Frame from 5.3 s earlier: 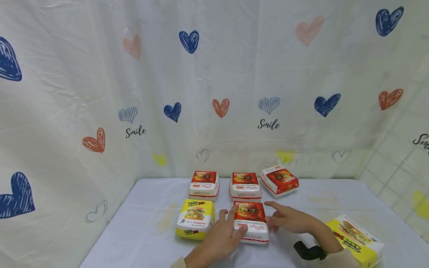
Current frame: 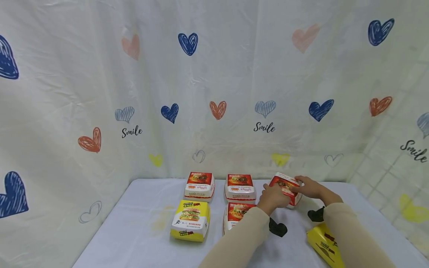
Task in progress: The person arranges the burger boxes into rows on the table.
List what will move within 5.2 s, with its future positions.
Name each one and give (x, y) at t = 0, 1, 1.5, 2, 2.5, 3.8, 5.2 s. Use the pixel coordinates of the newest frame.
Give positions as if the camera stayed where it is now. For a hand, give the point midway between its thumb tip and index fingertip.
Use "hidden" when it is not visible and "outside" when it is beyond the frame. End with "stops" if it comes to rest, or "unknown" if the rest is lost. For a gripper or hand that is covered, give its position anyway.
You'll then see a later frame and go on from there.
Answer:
right hand: (298, 184) (305, 189) (306, 190) (305, 188) (303, 185) (305, 183) (305, 188)

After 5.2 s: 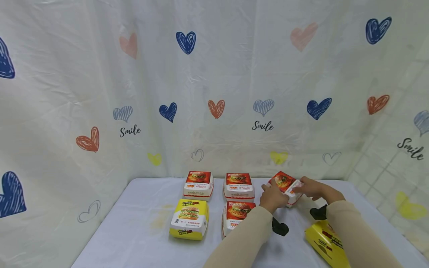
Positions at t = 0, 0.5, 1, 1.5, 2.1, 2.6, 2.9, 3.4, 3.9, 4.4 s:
left hand: (286, 189) (285, 188) (283, 190) (283, 191) (282, 193) (281, 193) (282, 193) (280, 190) (294, 181) (326, 220)
right hand: (303, 187) (302, 189) (304, 190) (304, 188) (304, 189) (304, 190) (304, 190) (305, 188) (322, 183) (345, 204)

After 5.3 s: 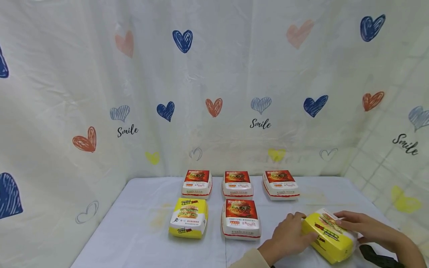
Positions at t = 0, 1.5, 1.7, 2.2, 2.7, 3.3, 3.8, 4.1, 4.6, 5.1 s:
yellow and white burger box: (329, 235) (310, 224) (309, 223) (311, 223) (310, 223) (312, 223) (311, 222) (312, 222) (310, 222) (308, 221)
left hand: (318, 227) (303, 216) (303, 217) (302, 218) (303, 218) (304, 219) (312, 226) (311, 226) (310, 224) (308, 220)

